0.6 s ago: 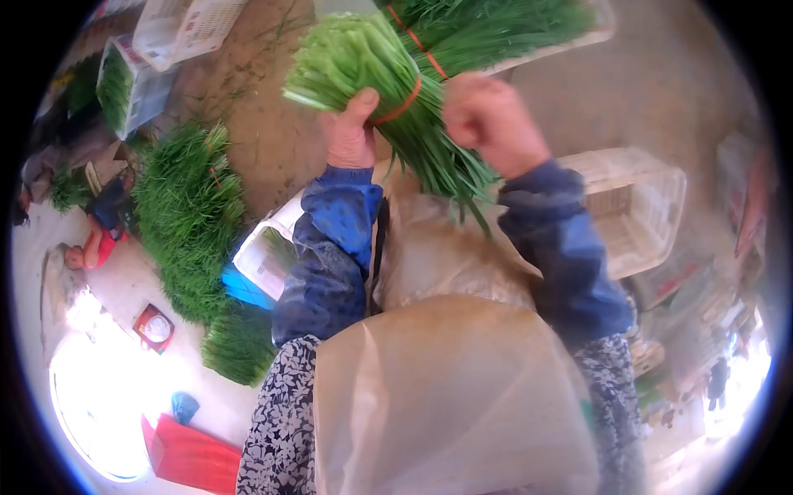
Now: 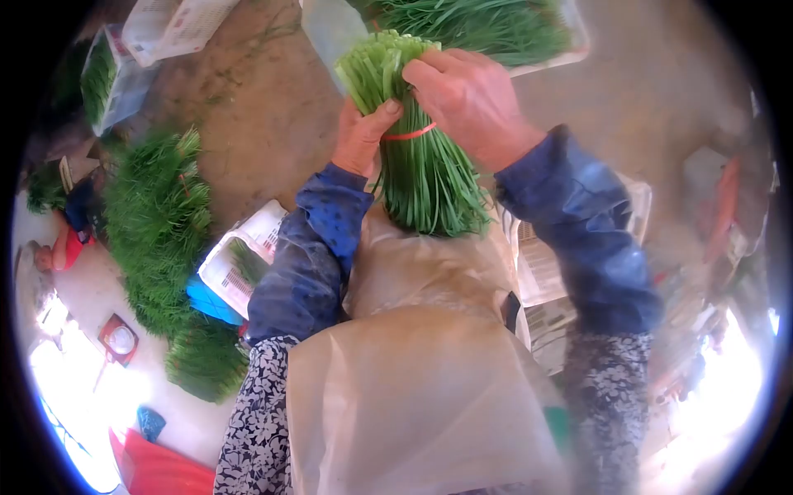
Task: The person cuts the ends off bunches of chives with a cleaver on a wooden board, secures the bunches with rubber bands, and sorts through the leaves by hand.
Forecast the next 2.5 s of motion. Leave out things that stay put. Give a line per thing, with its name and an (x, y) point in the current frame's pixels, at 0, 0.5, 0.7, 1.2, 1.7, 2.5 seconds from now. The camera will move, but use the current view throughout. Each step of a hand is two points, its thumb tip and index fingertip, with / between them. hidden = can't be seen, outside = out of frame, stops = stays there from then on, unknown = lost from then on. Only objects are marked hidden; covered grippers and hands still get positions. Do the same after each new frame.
bunch of chives with an orange rubber band: (408, 131) (412, 143) (412, 143) (415, 132) (346, 243) (381, 276)
left hand: (396, 100)/(385, 72) (407, 105)/(401, 79) (418, 112)/(394, 75) (416, 120)/(393, 65) (373, 227)/(379, 156) (406, 256)/(398, 212)
right hand: (424, 86)/(425, 78) (521, 76)/(526, 67) (422, 116)/(436, 110) (425, 106)/(432, 100) (542, 156)/(542, 136) (455, 217)/(456, 210)

